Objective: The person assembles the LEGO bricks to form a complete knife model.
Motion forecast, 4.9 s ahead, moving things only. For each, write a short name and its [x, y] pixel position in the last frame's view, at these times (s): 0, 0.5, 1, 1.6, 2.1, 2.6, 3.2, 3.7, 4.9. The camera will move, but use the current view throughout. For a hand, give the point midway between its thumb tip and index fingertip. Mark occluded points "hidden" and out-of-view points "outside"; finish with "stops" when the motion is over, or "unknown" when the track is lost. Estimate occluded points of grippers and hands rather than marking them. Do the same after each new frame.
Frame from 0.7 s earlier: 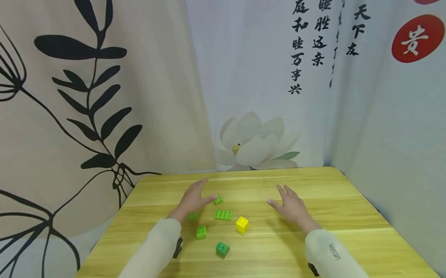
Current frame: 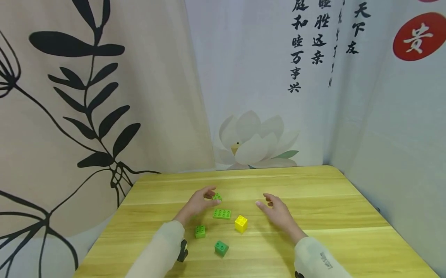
long lime green plate: [222, 214] [222, 214] [222, 214] [222, 214] [223, 213] [222, 214] [223, 215] [222, 208] [238, 206]
left hand: [214, 193] [216, 199] [216, 204] [215, 209] [216, 209] [215, 212] [216, 216] [216, 210] [231, 207]
right hand: [256, 198] [245, 210] [239, 218] [237, 223] [242, 222] [243, 220] stops

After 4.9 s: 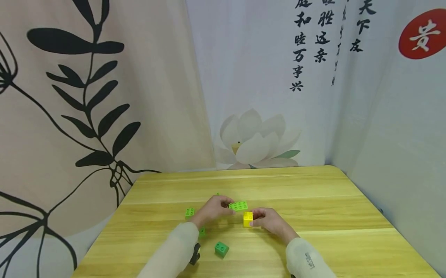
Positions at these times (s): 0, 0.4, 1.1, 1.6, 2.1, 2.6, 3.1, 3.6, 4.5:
long lime green plate: [238, 206] [243, 209] [247, 213] stops
left hand: [231, 207] [236, 211] [240, 214] [241, 215] [241, 216] [242, 216] [241, 216] stops

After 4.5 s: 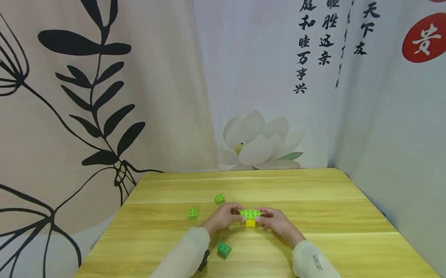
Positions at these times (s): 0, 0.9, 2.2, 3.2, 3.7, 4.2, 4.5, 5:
left hand: [241, 214] [241, 214] [241, 215] [226, 201] [208, 196] [191, 200] [187, 206] [187, 211]

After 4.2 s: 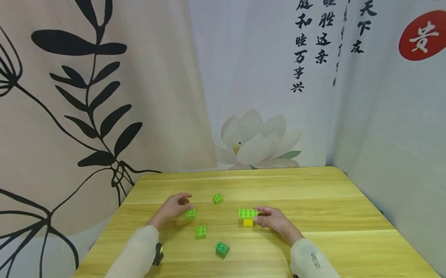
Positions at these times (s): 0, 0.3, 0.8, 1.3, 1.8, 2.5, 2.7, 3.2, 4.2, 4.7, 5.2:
small lime green square brick: [191, 214] [191, 214] [192, 213] [191, 213] [191, 212] [201, 199] [207, 196] [219, 195] [241, 202] [246, 207] [247, 209]
left hand: [189, 200] [185, 206] [186, 211] [186, 212] [185, 212] [196, 199] [201, 196] [214, 195] [235, 203] [240, 208] [242, 210]

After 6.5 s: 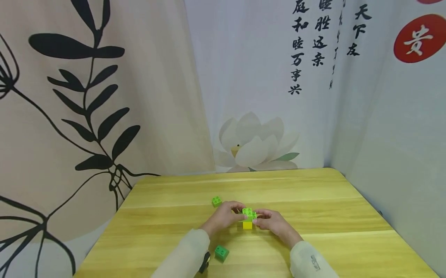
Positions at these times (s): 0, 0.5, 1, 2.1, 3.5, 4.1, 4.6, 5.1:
left hand: [243, 213] [243, 213] [243, 212] [242, 212] [241, 213] [241, 212] [226, 201] [207, 207]

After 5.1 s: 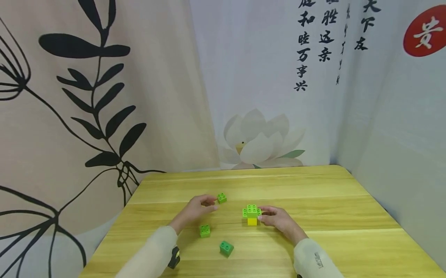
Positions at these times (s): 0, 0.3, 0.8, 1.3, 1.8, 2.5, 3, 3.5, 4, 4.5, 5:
small lime green square brick: [205, 231] [205, 231] [205, 231] [206, 230] [206, 230] [205, 230] [206, 230] [205, 228] [212, 214] [223, 205] [235, 200]
left hand: [212, 203] [200, 210] [199, 225] [200, 228] [201, 229] [201, 229] [201, 230] [200, 227] [207, 214] [217, 205] [229, 199]

